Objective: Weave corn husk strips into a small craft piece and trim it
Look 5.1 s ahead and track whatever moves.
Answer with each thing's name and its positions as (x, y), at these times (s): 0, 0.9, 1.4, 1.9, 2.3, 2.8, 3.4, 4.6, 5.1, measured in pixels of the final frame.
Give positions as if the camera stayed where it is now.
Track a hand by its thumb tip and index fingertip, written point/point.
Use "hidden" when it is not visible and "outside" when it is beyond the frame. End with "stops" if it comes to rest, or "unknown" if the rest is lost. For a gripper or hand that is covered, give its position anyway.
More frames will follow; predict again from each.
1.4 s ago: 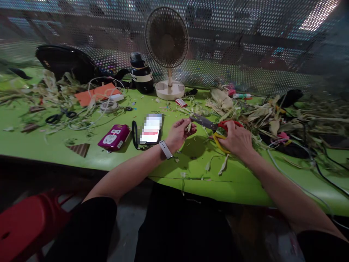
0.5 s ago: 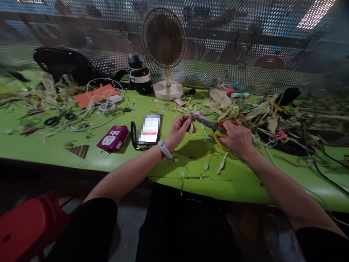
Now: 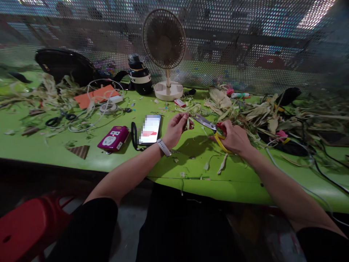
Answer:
red and yellow handled scissors: (216, 129) (215, 127) (215, 128) (215, 129) (215, 132) (218, 132) (217, 132) (214, 143) (214, 143)
small woven corn husk piece: (188, 122) (190, 124) (191, 124) (191, 123) (189, 117) (191, 115) (192, 116) (205, 135) (204, 135)
left hand: (189, 114)/(189, 118) (191, 116)/(190, 120) (193, 117)/(190, 122) (192, 116)/(189, 119) (190, 115)/(187, 116) (193, 120)/(190, 120) (194, 122)/(191, 121) (205, 135)/(202, 134) (206, 139)/(202, 136)
right hand: (210, 135)/(220, 127) (214, 133)/(223, 127) (214, 134)/(222, 128) (212, 133)/(222, 130) (211, 135)/(218, 141) (209, 135)/(219, 141) (208, 134)/(217, 141) (211, 133)/(208, 128) (210, 136)/(208, 137)

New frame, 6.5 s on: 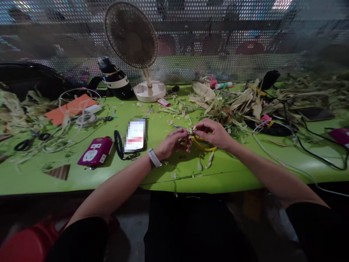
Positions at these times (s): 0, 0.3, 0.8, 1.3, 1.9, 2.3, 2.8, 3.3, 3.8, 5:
red and yellow handled scissors: (199, 140) (199, 140) (199, 140) (199, 140) (197, 134) (200, 133) (197, 128) (196, 128) (196, 129) (195, 131)
small woven corn husk piece: (191, 133) (192, 135) (190, 133) (180, 131) (173, 119) (167, 114) (165, 111) (169, 114) (171, 116) (167, 113)
left hand: (190, 134)/(189, 136) (191, 136)/(189, 137) (189, 133)/(187, 131) (182, 125)/(178, 125) (172, 117)/(171, 117) (167, 114)/(165, 113) (163, 111)/(161, 111) (168, 114)/(166, 114) (170, 116)/(168, 115) (165, 114)/(165, 115)
right hand: (195, 134)/(193, 131) (197, 133)/(196, 133) (194, 137)/(193, 131) (202, 122)/(204, 124) (205, 144)/(205, 137) (207, 138)/(210, 136) (201, 130)/(201, 139) (200, 129)/(199, 141) (200, 130)/(199, 142) (201, 130)/(199, 145)

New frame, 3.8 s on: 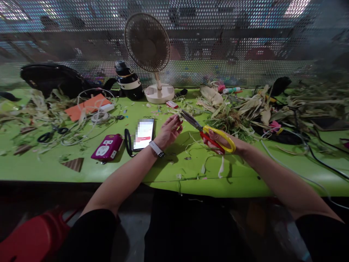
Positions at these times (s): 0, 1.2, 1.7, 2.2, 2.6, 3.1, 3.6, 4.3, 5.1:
red and yellow handled scissors: (204, 131) (204, 133) (203, 134) (203, 133) (203, 133) (206, 128) (202, 136) (206, 139) (206, 139)
small woven corn husk piece: (179, 117) (176, 114) (176, 115) (177, 115) (177, 115) (178, 117) (183, 123) (197, 136) (196, 143)
left hand: (178, 117)/(176, 117) (174, 116)/(173, 116) (174, 115)/(172, 116) (176, 116)/(173, 116) (175, 116)/(173, 116) (177, 117)/(175, 117) (183, 122)/(181, 118) (200, 138)/(196, 137) (198, 136)/(194, 144)
right hand: (208, 132)/(206, 145) (208, 132)/(205, 148) (207, 132)/(206, 149) (206, 134)/(204, 148) (205, 133)/(205, 148) (205, 128)/(205, 141) (205, 139)/(211, 138) (201, 135)/(201, 138) (201, 135)/(203, 138)

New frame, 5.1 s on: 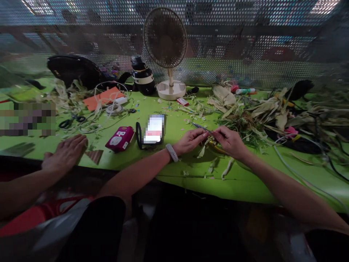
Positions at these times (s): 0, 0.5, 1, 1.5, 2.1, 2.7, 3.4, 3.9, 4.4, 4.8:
small woven corn husk piece: (206, 141) (203, 141) (213, 137) (214, 137) (203, 131) (211, 134) (208, 130) (209, 133) (196, 127) (195, 126)
left hand: (209, 135)/(203, 142) (209, 133)/(203, 139) (212, 143)/(211, 141) (212, 142)/(212, 141) (206, 130)/(203, 132) (208, 137)/(208, 132) (204, 130)/(206, 127) (210, 136)/(209, 136) (200, 123)/(197, 125) (199, 123)/(196, 124)
right hand: (212, 134)/(213, 138) (211, 134)/(212, 138) (214, 130)/(215, 135) (219, 125)/(221, 132) (240, 110)/(239, 118) (225, 121)/(225, 127) (221, 123)/(223, 132) (225, 119)/(223, 130) (219, 150)/(217, 139) (221, 146)/(221, 139)

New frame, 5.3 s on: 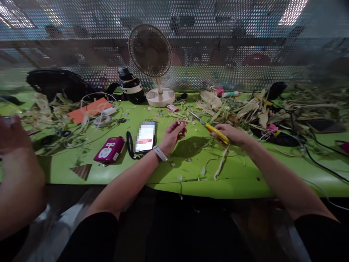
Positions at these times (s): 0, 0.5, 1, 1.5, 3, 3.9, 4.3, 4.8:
red and yellow handled scissors: (210, 127) (207, 134) (206, 136) (206, 136) (203, 137) stops
small woven corn husk piece: (183, 127) (182, 124) (182, 125) (182, 125) (198, 139) (193, 144) (192, 146) (196, 143)
left hand: (186, 125)/(184, 125) (184, 122)/(182, 124) (185, 125)/(183, 126) (185, 125)/(184, 126) (199, 138)/(196, 138) (196, 137)/(192, 139) (197, 139)/(192, 140) (198, 140)/(195, 141)
right hand: (208, 135)/(215, 134) (203, 144)/(207, 140) (203, 144)/(206, 142) (202, 144)/(209, 142) (200, 139)/(200, 144) (194, 139)/(195, 143) (195, 140)/(196, 144) (198, 142)/(199, 147)

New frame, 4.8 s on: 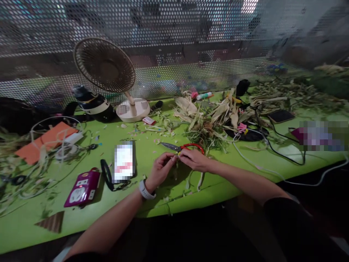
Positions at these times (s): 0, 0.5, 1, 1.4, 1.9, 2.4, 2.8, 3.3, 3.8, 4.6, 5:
red and yellow handled scissors: (184, 150) (184, 150) (184, 150) (184, 150) (184, 150) (184, 150) (183, 152) (182, 151) (189, 140) (185, 143) (183, 145)
small woven corn husk piece: (177, 159) (180, 156) (181, 151) (179, 153) (176, 151) (173, 149) (161, 148) (154, 146) (151, 142) stops
left hand: (177, 159)/(176, 158) (175, 157)/(178, 154) (174, 153)/(175, 148) (179, 158)/(181, 158) (178, 160)/(180, 155) (174, 156)/(175, 154) (166, 148)/(164, 146) (163, 145)/(158, 144) (154, 141)/(154, 140) stops
right hand: (179, 159)/(181, 161) (182, 156)/(182, 159) (185, 149)/(187, 152) (181, 147)/(183, 148) (175, 143)/(178, 145) (168, 145)/(172, 150) (187, 156)/(187, 152) (193, 158)/(189, 150) (190, 147)/(195, 143) (188, 152)/(190, 140) (187, 151)/(190, 140)

